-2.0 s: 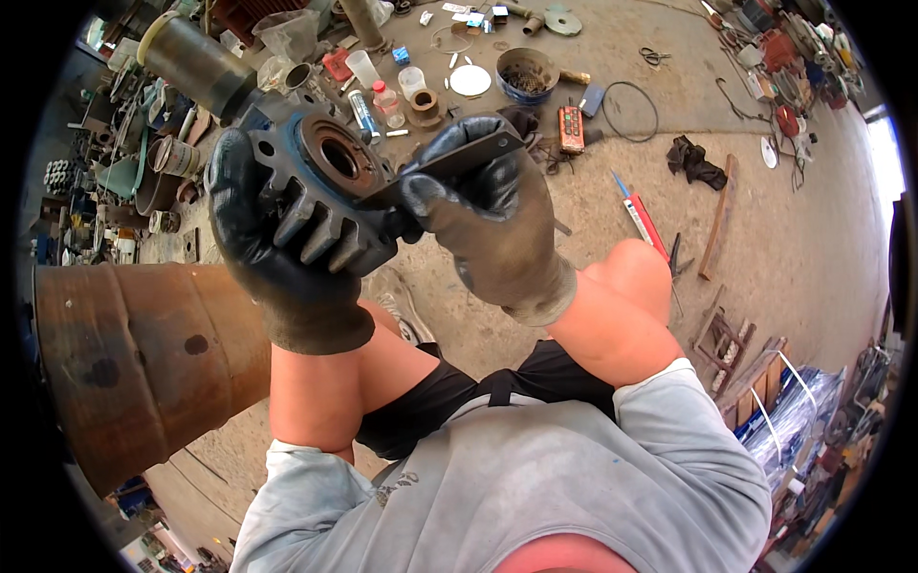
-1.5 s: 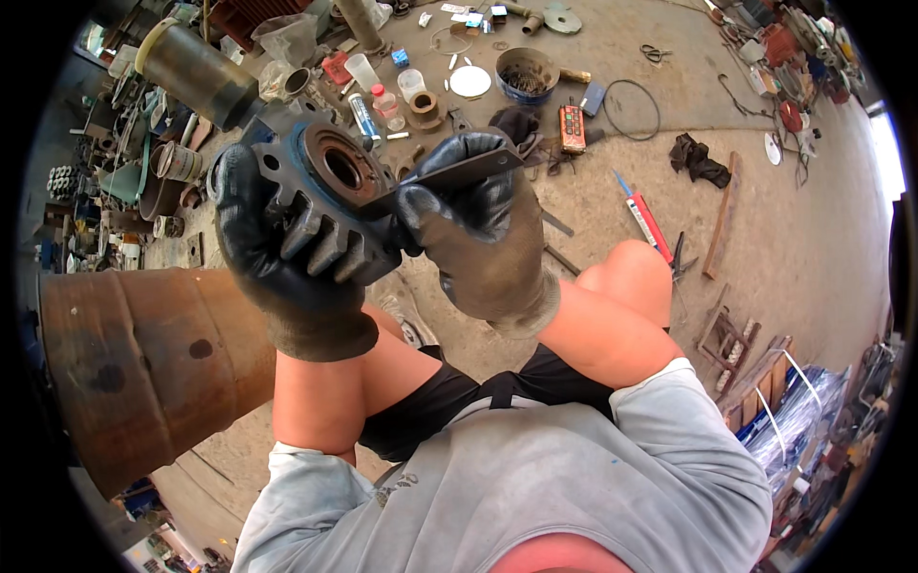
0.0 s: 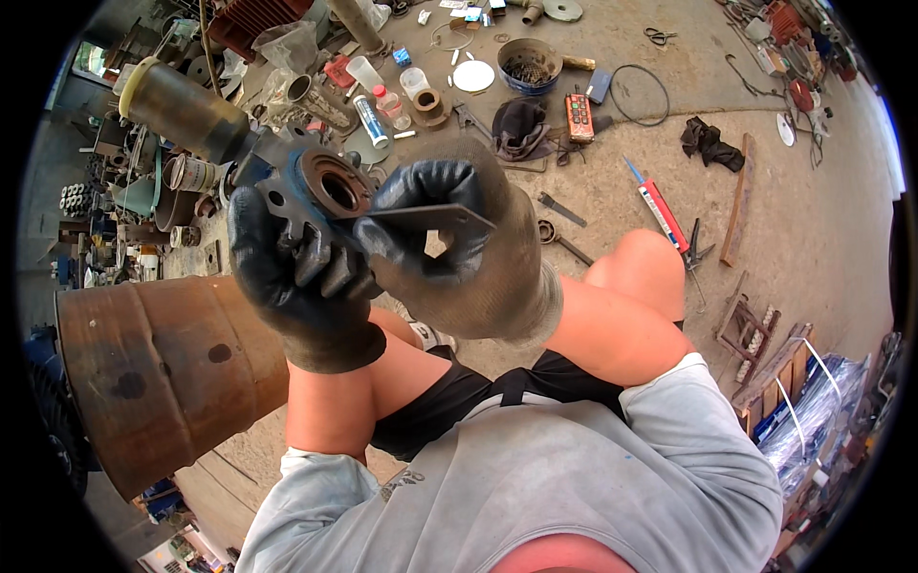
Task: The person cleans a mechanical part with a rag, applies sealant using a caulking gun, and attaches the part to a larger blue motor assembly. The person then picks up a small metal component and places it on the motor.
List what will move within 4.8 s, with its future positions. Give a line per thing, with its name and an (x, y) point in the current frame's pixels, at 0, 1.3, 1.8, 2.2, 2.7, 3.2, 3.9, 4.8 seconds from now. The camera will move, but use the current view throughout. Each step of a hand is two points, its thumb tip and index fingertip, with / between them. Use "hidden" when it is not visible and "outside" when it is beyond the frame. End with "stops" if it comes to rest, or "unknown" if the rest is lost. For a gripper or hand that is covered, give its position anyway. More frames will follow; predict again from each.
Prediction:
finned metal pump housing with cylindrical filter: (313, 203) (318, 202) (312, 209) (340, 206) (198, 253) (205, 335) (221, 392) (231, 413)
flat metal scraper blade: (419, 219) (391, 228) (393, 245) (425, 176) hidden hidden (427, 97) (418, 103)
dark purple-brown rag: (519, 129) (519, 129) (519, 129) (519, 129) (519, 129) (519, 129) (519, 129) (505, 69)
left hand: (224, 209)/(267, 149) (260, 219)/(309, 176) (241, 214)/(288, 193) (257, 231)/(305, 168) (215, 260)/(236, 220) (213, 325)/(225, 294) (299, 304)/(314, 289) (211, 398)/(217, 345)
right hand: (371, 237)/(394, 179) (376, 246)/(388, 193) (370, 270)/(382, 216) (412, 189)/(452, 134) (675, 239)/(679, 246) (545, 206)/(549, 208) (429, 101)/(440, 98) (558, 58)/(541, 43)

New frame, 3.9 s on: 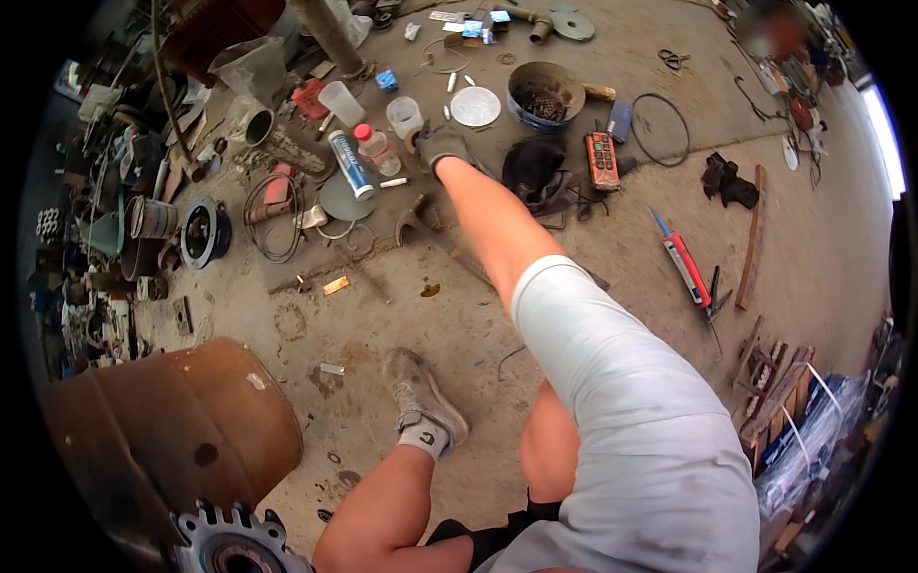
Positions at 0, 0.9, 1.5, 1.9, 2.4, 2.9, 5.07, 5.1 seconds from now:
finned metal pump housing with cylindrical filter: (232, 553) outside (284, 529) (282, 512) (251, 501) (260, 510) (257, 485) (258, 479)
dark purple-brown rag: (536, 168) (635, 177) (341, 500) (314, 536) (334, 483) (331, 529) (323, 532) (322, 528)
left hand: (291, 442)/(303, 410) (228, 571)/(211, 510) (263, 557)/(236, 474) (270, 519)/(269, 479) (220, 497)/(250, 510) (236, 502)/(265, 516) (209, 506)/(210, 457) (209, 501)/(211, 447)
right hand: (418, 138)/(430, 134) (677, 141)/(635, 100) (321, 480)/(316, 436) (292, 523)/(286, 499) (355, 473)/(338, 465) (312, 514)/(304, 499) (342, 542)/(289, 472) (344, 540)/(289, 476)

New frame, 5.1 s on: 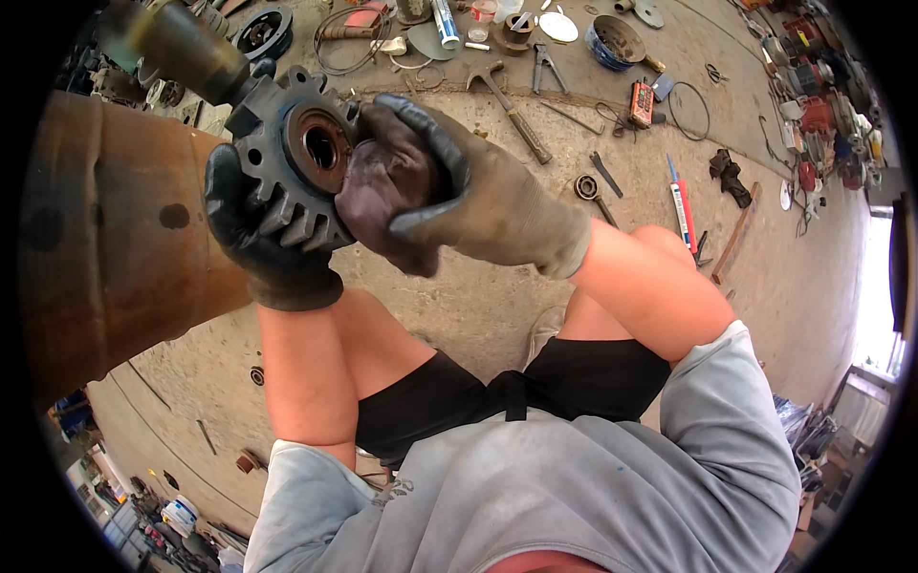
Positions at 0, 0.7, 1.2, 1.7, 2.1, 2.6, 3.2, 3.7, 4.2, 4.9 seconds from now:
finned metal pump housing with cylindrical filter: (298, 155) (307, 151) (319, 149) (331, 145) (353, 134) (373, 102) (355, 115) (323, 155) (354, 156) (379, 162)
dark purple-brown rag: (390, 193) (406, 194) (410, 221) (423, 242) (423, 244) (429, 235) (377, 243) (450, 145) (447, 242) (494, 89)
left hand: (207, 159)/(263, 100) (217, 149)/(270, 93) (239, 137)/(278, 90) (274, 127)/(296, 180) (319, 116)/(343, 104) (390, 139)/(373, 78) (360, 155)/(401, 113) (202, 165)/(283, 97) (237, 193)/(336, 102) (353, 150)/(381, 103)
right hand: (405, 229)/(387, 116) (400, 174)/(403, 155) (393, 183)/(391, 155) (394, 183)/(396, 162) (380, 172)/(394, 139) (412, 123)/(400, 107) (392, 148)/(396, 130) (445, 142)/(454, 107) (434, 136)/(432, 109) (435, 213)/(426, 192)

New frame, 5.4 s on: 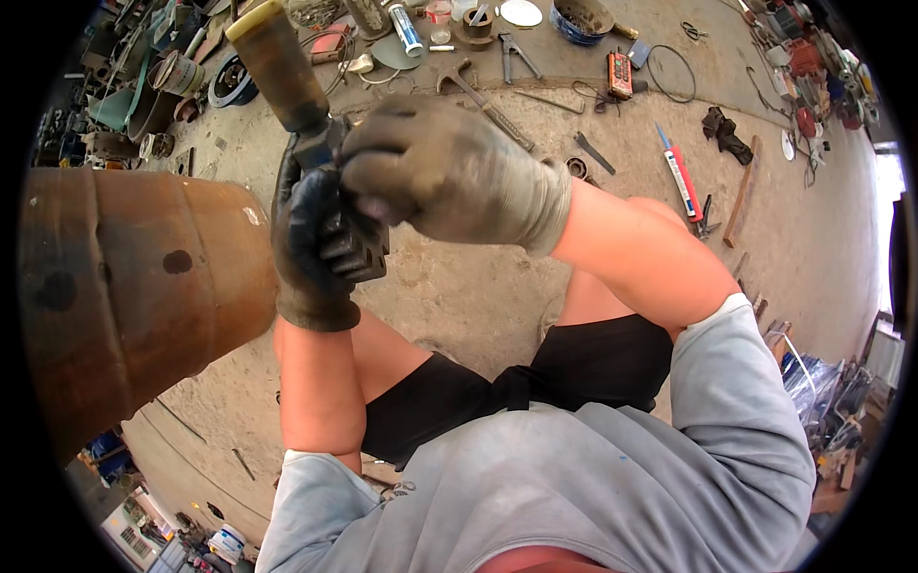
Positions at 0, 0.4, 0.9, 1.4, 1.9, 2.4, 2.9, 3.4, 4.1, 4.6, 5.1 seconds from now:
finned metal pump housing with cylindrical filter: (333, 186) (286, 191) (274, 215) (285, 212) (314, 228) (317, 220) (255, 224) (254, 231) (292, 220) (279, 181) (284, 158)
dark purple-brown rag: (373, 205) (430, 218) (379, 217) (380, 178) (363, 234) (358, 178) (367, 266) (361, 193) (324, 147) (412, 277) (399, 174)
left hand: (299, 180)/(347, 141) (197, 221)/(248, 149) (163, 270)/(235, 125) (180, 269)/(248, 124) (242, 234)/(320, 135) (237, 237)/(311, 114) (143, 284)/(206, 131) (194, 254)/(235, 134) (171, 252)/(252, 126) (184, 218)/(236, 127) (206, 167)/(250, 111)
right hand: (369, 199)/(361, 184) (416, 142)/(402, 116) (361, 170)/(353, 146) (373, 160)/(353, 138) (339, 228)/(333, 194) (338, 175)/(352, 140) (356, 263)/(363, 239) (346, 182)/(342, 135) (340, 167)/(322, 125) (351, 190)/(349, 183) (398, 118)/(394, 108)

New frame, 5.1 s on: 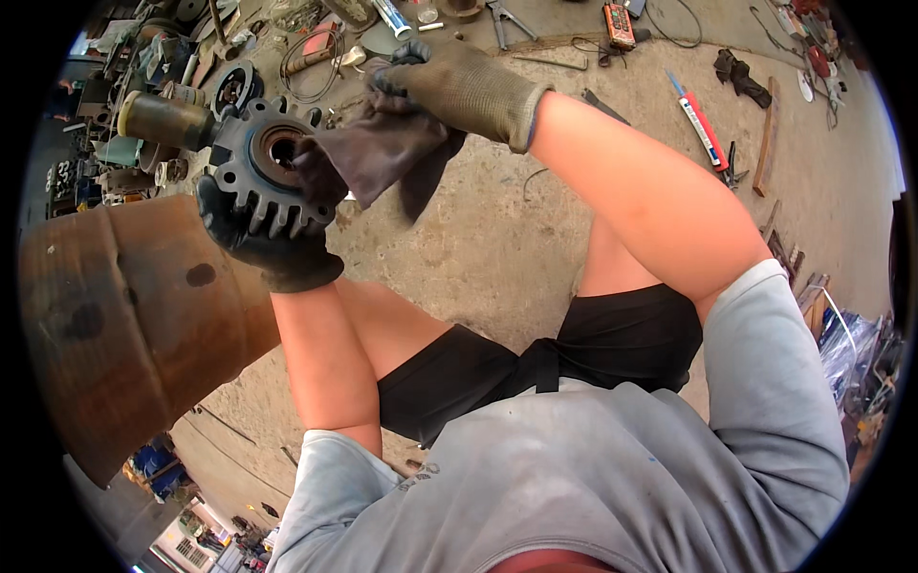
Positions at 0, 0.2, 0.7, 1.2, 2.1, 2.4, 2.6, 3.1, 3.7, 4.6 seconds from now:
finned metal pump housing with cylindrical filter: (270, 162) (272, 165) (277, 190) (263, 176) (266, 196) (275, 178) (279, 175) (308, 161) (290, 154) (279, 210)
dark purple-brown rag: (380, 155) (360, 146) (303, 122) (408, 279) (350, 193) (338, 222) (390, 265) (411, 232) (406, 243) (341, 111)
left hand: (196, 186)/(231, 126) (191, 206)/(227, 139) (177, 237)/(227, 136) (205, 206)/(237, 150) (184, 233)/(218, 151) (224, 211)/(262, 149) (245, 200)/(276, 143) (332, 192)/(296, 120) (291, 190)/(283, 135) (176, 270)/(236, 144)
right hand: (366, 101)/(364, 92) (353, 106)/(347, 70) (314, 139)/(300, 114) (339, 233)/(341, 215) (356, 207)/(344, 187) (334, 239)/(317, 211) (315, 198)/(325, 161) (343, 121)/(337, 119) (327, 146)/(333, 121) (317, 118)/(306, 64)

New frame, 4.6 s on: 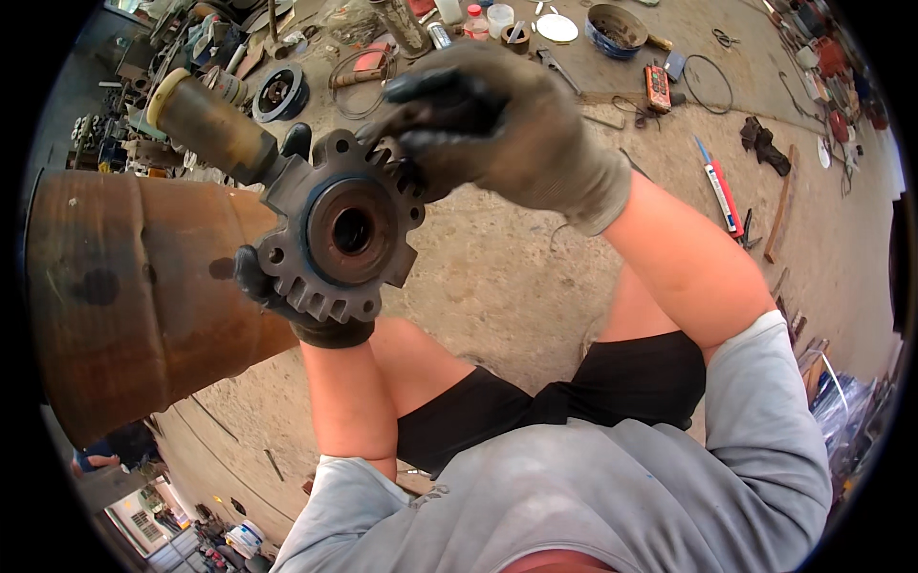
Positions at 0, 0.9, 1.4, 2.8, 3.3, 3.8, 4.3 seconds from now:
finned metal pump housing with cylindrical filter: (340, 229) (328, 206) (467, 198) (578, 209) (534, 148) (506, 157) (510, 154)
dark purple-brown rag: (427, 150) (468, 151) (381, 138) (535, 187) (522, 167) stops
left hand: (221, 264)/(306, 153) (262, 228)/(315, 161) (456, 226)/(510, 155) (531, 195)/(531, 179) (475, 150)/(460, 141) (478, 181)/(463, 178) (497, 181)/(475, 167)
right hand: (411, 155)/(406, 99) (457, 116)/(492, 36) (469, 172)/(477, 127) (568, 215)/(575, 190) (520, 138)/(535, 128) (505, 127)/(486, 117) (521, 124)/(541, 114)

